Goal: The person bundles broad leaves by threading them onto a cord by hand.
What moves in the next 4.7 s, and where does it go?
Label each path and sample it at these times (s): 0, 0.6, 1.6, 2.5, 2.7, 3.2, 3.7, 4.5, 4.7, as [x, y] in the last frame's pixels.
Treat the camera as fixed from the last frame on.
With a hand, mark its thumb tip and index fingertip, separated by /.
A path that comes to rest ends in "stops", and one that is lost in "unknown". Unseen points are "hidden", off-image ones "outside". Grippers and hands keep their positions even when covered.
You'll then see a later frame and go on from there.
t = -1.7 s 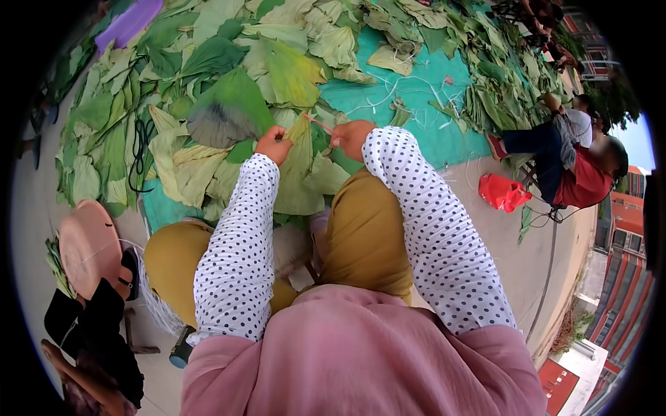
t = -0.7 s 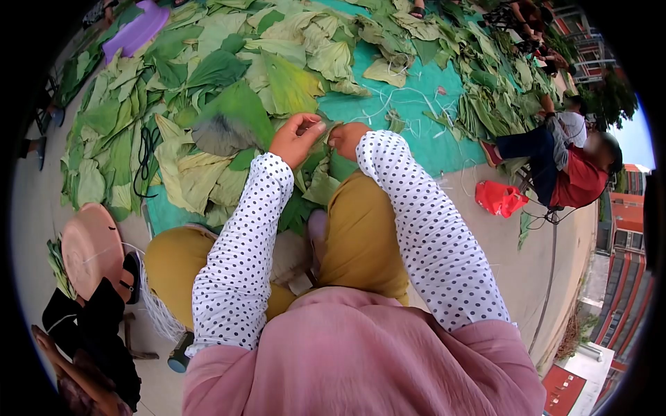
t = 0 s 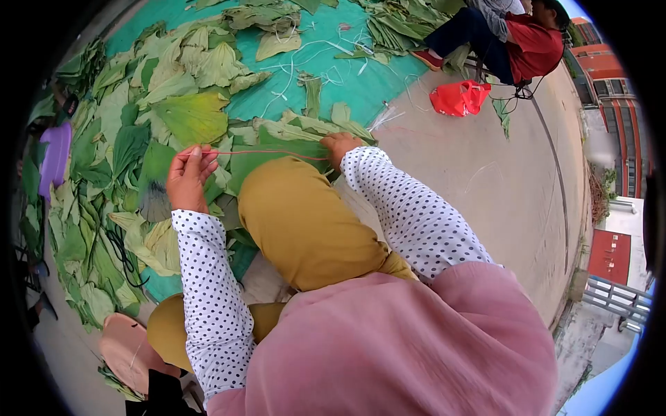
red threading cord: [255, 153] [222, 170] [204, 188] [194, 202] [204, 197] [197, 200] [190, 203] [208, 198] [208, 201]
folded green leaf: [273, 149] [224, 224] stops
left hand: [196, 148]/[198, 146] [184, 169]/[184, 169] [172, 190]/[172, 190] [171, 201]/[174, 200] [172, 199]/[175, 198] [175, 200]/[178, 198] stops
right hand: [332, 156]/[324, 142] [340, 222]/[336, 218] [263, 244]/[249, 233] [356, 394]/[334, 392] [348, 389]/[328, 388] outside/[290, 415] outside outside outside

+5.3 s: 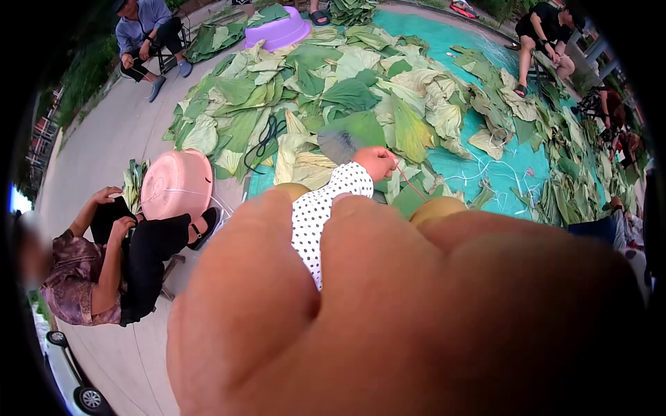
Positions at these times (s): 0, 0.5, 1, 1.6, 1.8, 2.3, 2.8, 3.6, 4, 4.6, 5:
red threading cord: [409, 183] [409, 182] [411, 182] [412, 183] [411, 182] [409, 180] [406, 178] [409, 150] [419, 151] [410, 155] [409, 163]
left hand: [397, 160]/[396, 162] [397, 161]/[396, 164] [398, 161]/[397, 162] [397, 161]/[396, 164] [396, 160]/[394, 162] [398, 164]/[399, 165] [399, 166]/[399, 167] [337, 158]/[333, 154] [373, 162]/[369, 152] [366, 180]/[357, 166] [372, 184]/[372, 166]
right hand: [388, 339]/[378, 328] [375, 349]/[365, 337] [357, 345]/[347, 335] [348, 333]/[339, 322] [331, 343]/[322, 334] [372, 295]/[367, 280] [419, 211]/[415, 196] [418, 162]/[414, 164] [430, 163]/[424, 164] [421, 166]/[416, 167] [418, 170]/[412, 168]

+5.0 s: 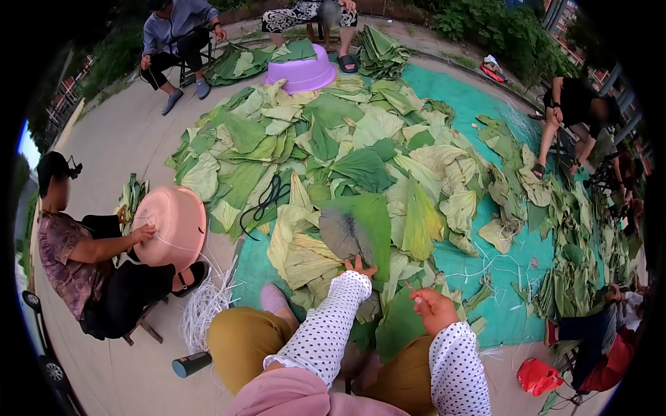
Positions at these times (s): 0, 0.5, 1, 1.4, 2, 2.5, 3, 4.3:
red threading cord: [412, 291] [416, 295] [413, 298] [410, 306] [412, 291] [405, 289] [397, 295] [379, 299]
green leaf with gray patch: [356, 229] [350, 248] [327, 271] [328, 263] [330, 257] [332, 247] [329, 252] [301, 260]
left hand: [369, 289]/[372, 266] [340, 301]/[341, 293] [296, 318]/[295, 313] [316, 304]/[314, 286] [360, 293]/[366, 271] [342, 274]/[344, 260] [340, 305]/[344, 288] [379, 257]/[372, 244]
right hand: [419, 301]/[413, 298] [421, 304]/[416, 302] [419, 305]/[414, 304] [416, 310]/[412, 308] [421, 305]/[416, 303] [416, 305]/[413, 303] [406, 311]/[405, 308] [412, 308]/[408, 306]

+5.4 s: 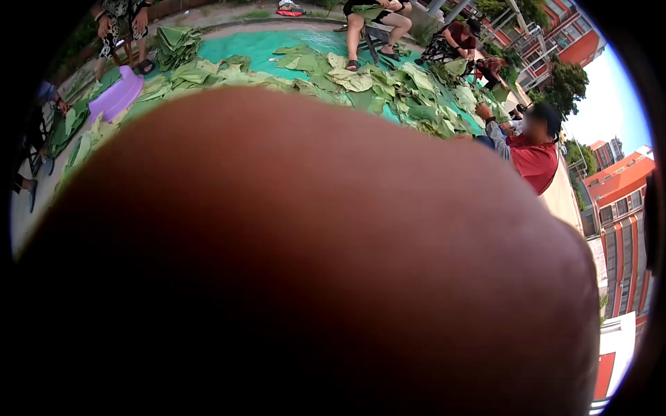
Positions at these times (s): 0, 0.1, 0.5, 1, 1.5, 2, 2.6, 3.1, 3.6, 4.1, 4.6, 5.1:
green leaf with gray patch: hidden hidden [174, 230] [174, 230] [174, 230] [174, 230] [174, 230] [174, 230] [174, 230] [169, 221] [166, 222] [177, 187]
left hand: [443, 284]/[450, 259] [433, 285]/[438, 261] [445, 282]/[450, 260] [434, 301]/[439, 280] [438, 307]/[441, 287] [446, 315]/[451, 296] [439, 318]/[441, 298] [414, 304]/[411, 283] [284, 277]/[270, 273] [197, 245]/[192, 231] [195, 236]/[190, 223] [153, 172]/[150, 158]

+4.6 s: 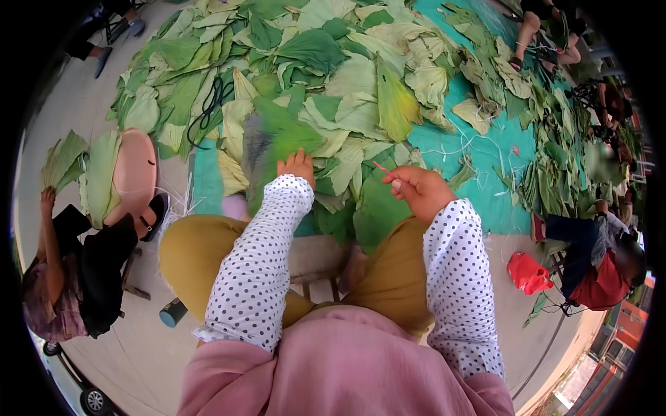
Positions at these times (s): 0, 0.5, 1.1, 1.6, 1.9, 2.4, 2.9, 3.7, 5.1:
red threading cord: [382, 168] [388, 165] [400, 149] [392, 147] [391, 148] [392, 152] [393, 149] [395, 158] hidden
green leaf with gray patch: [276, 144] [335, 133] [390, 158] [382, 159] [382, 162] [384, 166] [382, 165] [391, 176] [382, 186]
left hand: [309, 176]/[306, 157] [312, 102]/[311, 78] [380, 144]/[381, 134] [377, 145]/[382, 138] [380, 143]/[391, 128] [384, 143]/[385, 128] [380, 141]/[385, 127] [388, 168]/[398, 155] [396, 175]/[406, 161]
right hand: [396, 183]/[389, 182] [398, 180]/[395, 179] [408, 166]/[404, 166] [402, 168]/[399, 165] [398, 170]/[396, 165] [401, 170]/[399, 168] [403, 171]/[399, 166] [403, 170]/[400, 166] [402, 179]/[399, 167]

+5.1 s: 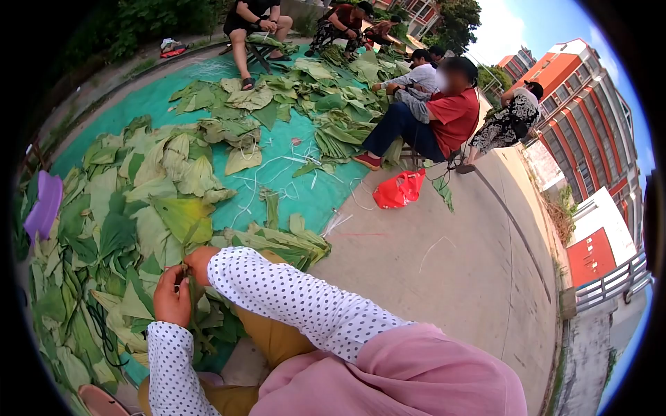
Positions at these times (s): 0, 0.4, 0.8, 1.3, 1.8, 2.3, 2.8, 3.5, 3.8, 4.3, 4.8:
red threading cord: hidden hidden hidden hidden hidden hidden hidden hidden hidden [206, 254] [220, 259]
green leaf with gray patch: [194, 291] [194, 290] [195, 291] [194, 292] [194, 294] [194, 293] [195, 294] [192, 292] [203, 286] [214, 265] [254, 254]
right hand: [198, 276]/[193, 270] [195, 276]/[193, 270] [192, 279]/[194, 270] [192, 284]/[194, 272] [186, 286]/[192, 272] [188, 280]/[192, 270] [188, 279]/[192, 270] [187, 278]/[189, 261] [193, 256]/[185, 244] [236, 248]/[233, 243] [280, 261]/[286, 252]

